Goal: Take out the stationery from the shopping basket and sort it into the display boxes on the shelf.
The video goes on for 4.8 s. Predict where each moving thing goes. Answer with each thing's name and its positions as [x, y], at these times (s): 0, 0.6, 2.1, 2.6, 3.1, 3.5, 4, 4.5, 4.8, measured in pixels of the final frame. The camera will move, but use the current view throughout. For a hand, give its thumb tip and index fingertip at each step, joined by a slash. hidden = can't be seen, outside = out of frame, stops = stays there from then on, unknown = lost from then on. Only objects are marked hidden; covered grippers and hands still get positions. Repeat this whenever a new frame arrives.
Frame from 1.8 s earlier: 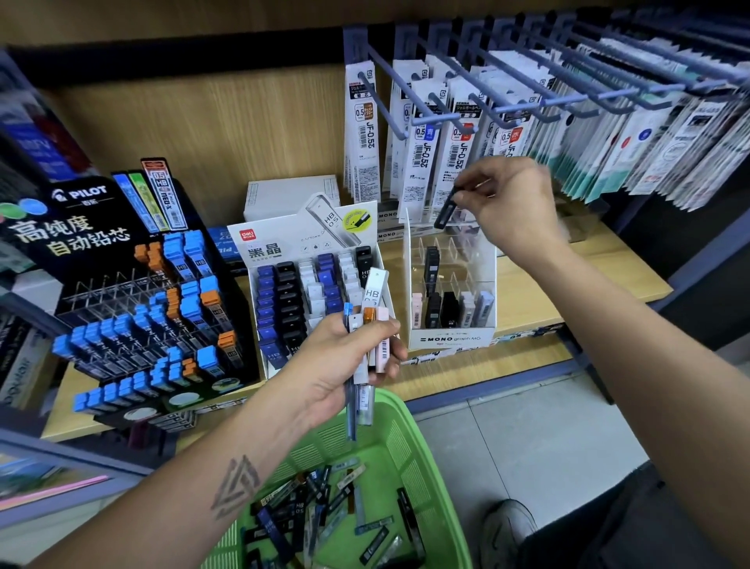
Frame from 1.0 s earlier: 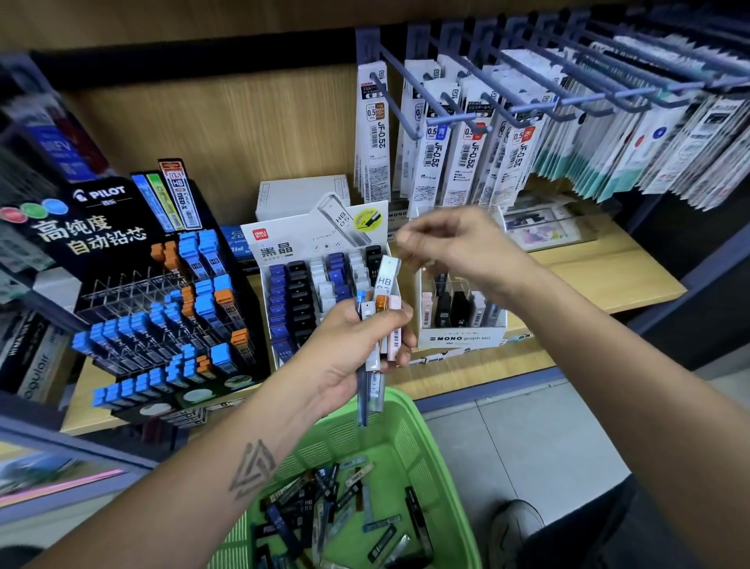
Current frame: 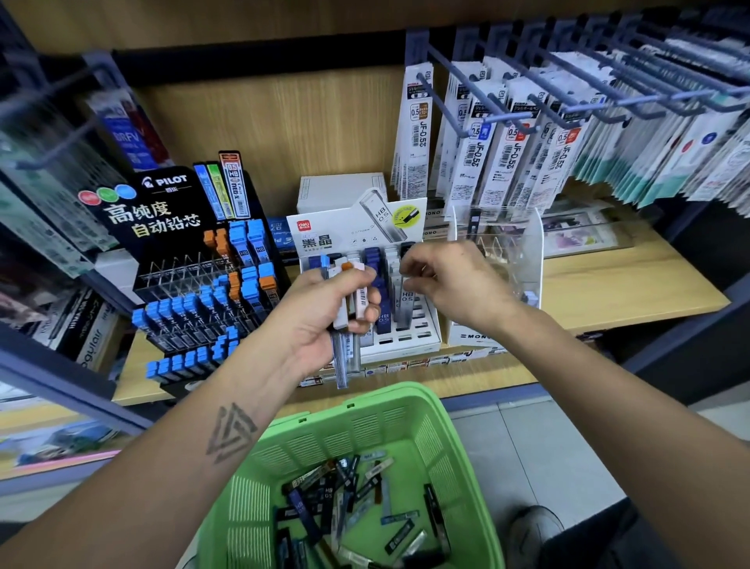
white HB lead refill case: [405, 303] [401, 310] [410, 299] [408, 315] [407, 320] [404, 321] [404, 322] hidden hidden
blue-capped lead refill case: hidden hidden [361, 350] [368, 361] [373, 358] [371, 354] [372, 353] [388, 347] [398, 277]
pink lead refill case: [360, 292] [365, 294] hidden hidden hidden hidden hidden [345, 280] [370, 286]
left hand: [377, 279]/[371, 280] [381, 280]/[375, 282] [368, 277]/[361, 278] [378, 288]/[370, 289] [376, 282]/[370, 285] [373, 277]/[365, 280] [372, 275]/[366, 279] [351, 257]/[353, 262] [368, 266]/[377, 264]
right hand: [405, 284]/[400, 274] [399, 280]/[390, 280] [402, 302]/[400, 277] [408, 300]/[417, 301] [422, 295]/[418, 292] [399, 303]/[398, 302] [406, 303]/[397, 307] [393, 354]/[376, 329] [401, 286]/[394, 268]

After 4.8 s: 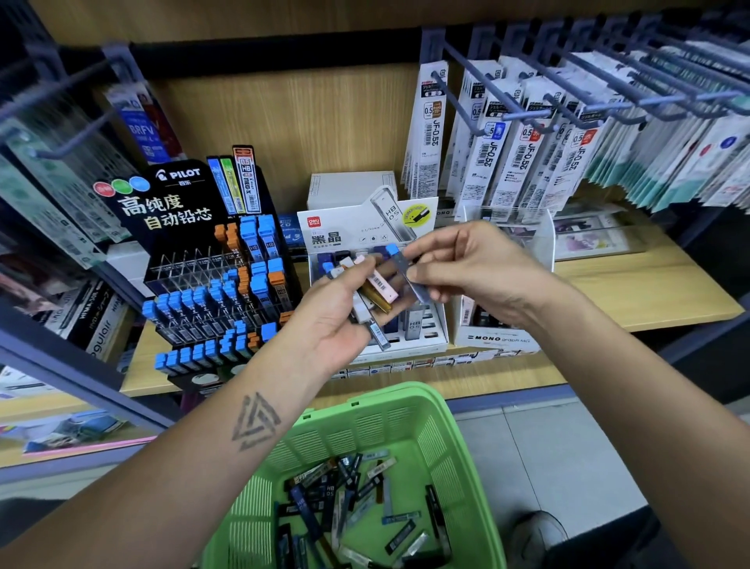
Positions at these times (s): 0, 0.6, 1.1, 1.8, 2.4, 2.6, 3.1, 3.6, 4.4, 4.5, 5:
bunch of assorted lead refill cases: [366, 297] [392, 317] [346, 313] [103, 339] [98, 354] [105, 356] [126, 369] [121, 374] [108, 371] stops
blue-capped lead refill case: [409, 275] [428, 287] [391, 273] [201, 305] [212, 303] [221, 318] hidden hidden hidden hidden hidden
blue-capped lead refill case: hidden hidden hidden hidden [86, 349] [96, 353] [120, 358] [159, 310] [189, 318] stops
blue-capped lead refill case: hidden hidden hidden hidden hidden hidden [117, 431] [115, 431] [108, 414] stops
pink lead refill case: [381, 284] [409, 313] [360, 303] [117, 320] [116, 347] [125, 349] [147, 362] [139, 365] [120, 354] stops
left hand: [379, 264]/[388, 262] [419, 298]/[430, 297] [380, 297]/[380, 292] [113, 273]/[136, 304] [94, 298]/[140, 329] [104, 303]/[149, 332] [119, 308]/[171, 350] [133, 315]/[161, 351] [130, 334]/[144, 335] [130, 333]/[144, 335] [115, 322]/[147, 338]
right hand: [412, 285]/[405, 266] [430, 291]/[428, 261] [392, 258]/[392, 244] [209, 279]/[202, 272] [212, 305]/[211, 303] [227, 314]/[219, 317] [158, 299]/[148, 302] [181, 282]/[175, 280] [186, 307]/[188, 304] [184, 312]/[187, 309] [191, 307]/[192, 308]

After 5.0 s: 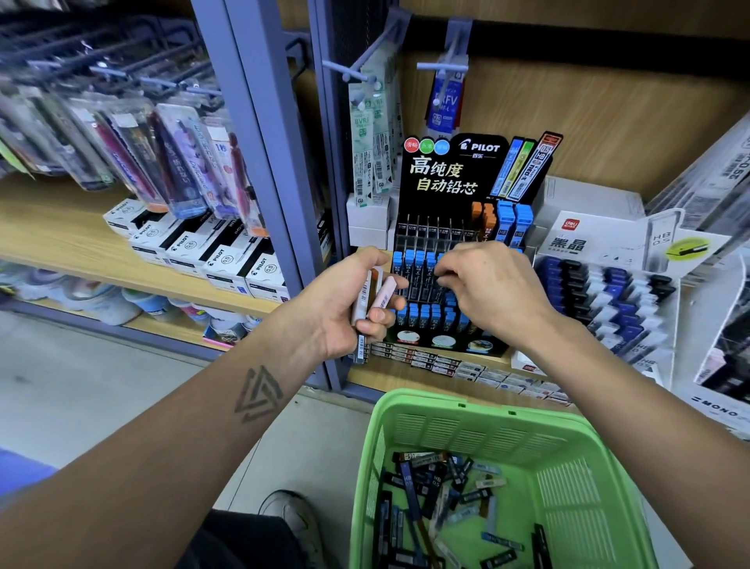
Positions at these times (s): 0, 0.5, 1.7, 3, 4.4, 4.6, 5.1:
bunch of assorted lead refill cases: [370, 302] [374, 300] [396, 285] [407, 292] [696, 339] [685, 336] [680, 349]
blue-capped lead refill case: [361, 344] [366, 343] [439, 270] hidden hidden hidden hidden
pink lead refill case: [383, 294] [388, 292] [406, 278] [423, 287] outside outside [738, 375]
left hand: [392, 265]/[406, 287] [396, 262]/[412, 283] [426, 294]/[423, 287] [430, 277]/[448, 277] [731, 338]/[741, 353] [719, 335]/[727, 349] [717, 347]/[722, 363]
right hand: [442, 272]/[438, 272] [454, 300]/[437, 301] [447, 257]/[443, 243] [462, 263]/[446, 262] outside outside [738, 365]/[734, 360]

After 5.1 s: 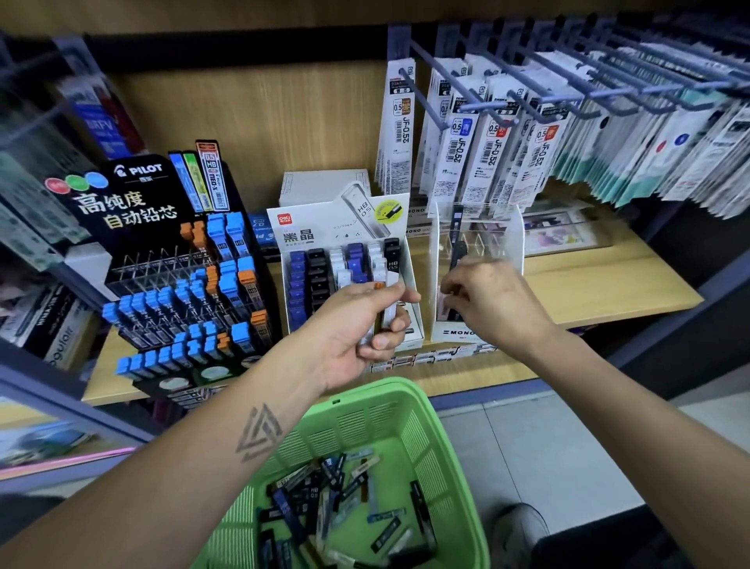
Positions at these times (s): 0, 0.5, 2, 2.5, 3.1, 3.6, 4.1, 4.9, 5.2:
bunch of assorted lead refill cases: [384, 303] [376, 330] [416, 337] [422, 328] hidden hidden hidden hidden hidden
small white lead refill case: [390, 296] [402, 307] [509, 253] [493, 259] [492, 261] [491, 262] hidden hidden hidden
small white lead refill case: hidden [370, 337] [418, 341] [430, 327] [433, 321] [507, 249] [491, 257] hidden hidden
orange-capped lead refill case: hidden hidden [407, 327] [413, 327] [416, 325] [419, 321] [416, 325] [261, 295] [212, 311]
left hand: [406, 292]/[417, 302] [402, 319]/[429, 321] [435, 317]/[439, 322] [438, 319]/[452, 313] [440, 320]/[454, 320] [432, 326]/[437, 325] [426, 325]/[440, 323] [239, 307]/[245, 310] [176, 341]/[192, 317]
right hand: [444, 295]/[442, 292] [418, 278]/[412, 273] [517, 247]/[517, 236] [505, 252]/[496, 246] [436, 304]/[432, 291] [515, 239]/[515, 228] [504, 254]/[499, 238] [274, 286]/[268, 275] [215, 287]/[213, 279]

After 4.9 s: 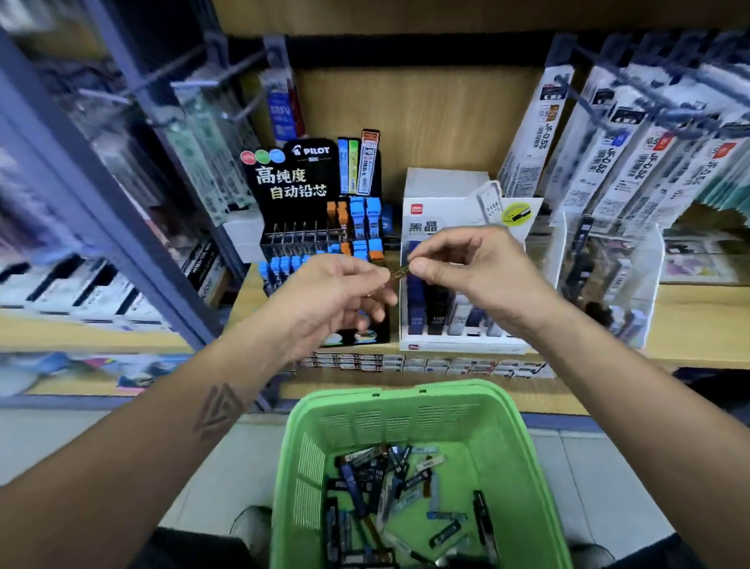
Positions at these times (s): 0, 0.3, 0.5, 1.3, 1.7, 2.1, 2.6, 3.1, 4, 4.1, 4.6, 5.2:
orange-capped lead refill case: [400, 273] [350, 281] [343, 289] [344, 309] hidden hidden hidden hidden hidden hidden hidden hidden
bunch of mostly black lead refill cases: hidden hidden hidden hidden hidden hidden hidden [383, 477] [391, 475] [390, 471] [381, 472] [388, 455]
left hand: [378, 280]/[380, 284] [312, 303]/[325, 285] [307, 319]/[332, 287] [304, 326]/[332, 285] [304, 325]/[326, 311] [350, 446]/[356, 437] [368, 504]/[346, 463] [385, 487]/[351, 458] [396, 489]/[386, 488] [398, 483]/[391, 486] [393, 469]/[387, 480] [376, 469]/[379, 447]
right hand: [414, 267]/[411, 256] [357, 261]/[355, 253] [343, 272]/[342, 265] [345, 292]/[338, 296] [365, 297]/[356, 299] [416, 449]/[404, 447] [415, 508]/[420, 447] [409, 497]/[427, 460] [405, 488]/[404, 483] [402, 493]/[395, 492] [395, 513]/[383, 486] [426, 471]/[435, 460]

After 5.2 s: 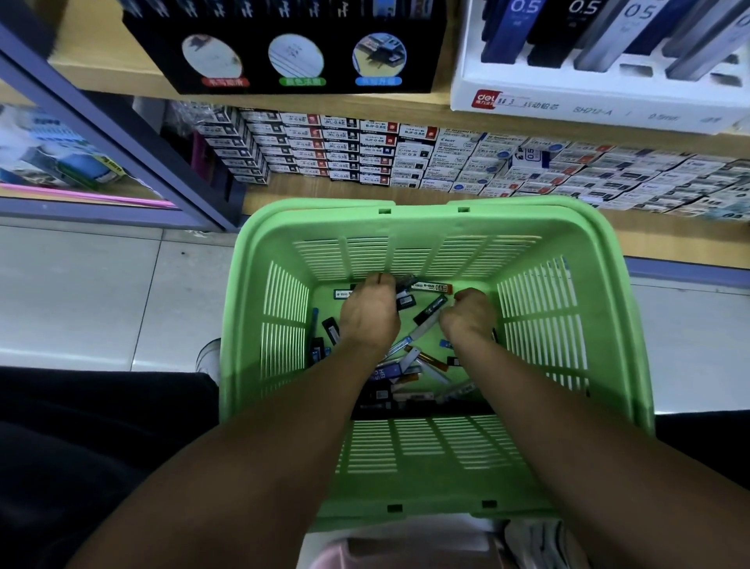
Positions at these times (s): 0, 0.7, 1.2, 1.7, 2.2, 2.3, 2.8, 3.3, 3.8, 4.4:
bunch of mostly black lead refill cases: [396, 293] [411, 316] [413, 315] [404, 312] [415, 326] [423, 327] [719, 108] outside outside outside
pink lead refill case: hidden hidden hidden [422, 306] [435, 280] [441, 278] outside outside outside outside
left hand: [379, 309]/[385, 283] [401, 330]/[394, 327] [416, 334]/[407, 334] [420, 332]/[419, 331] [443, 349]/[437, 343] [461, 347]/[453, 343] outside outside outside outside
right hand: [441, 313]/[453, 302] [432, 331]/[443, 313] [421, 339]/[421, 332] [422, 327]/[424, 317] [434, 298]/[429, 297] [444, 297]/[439, 297] outside unknown

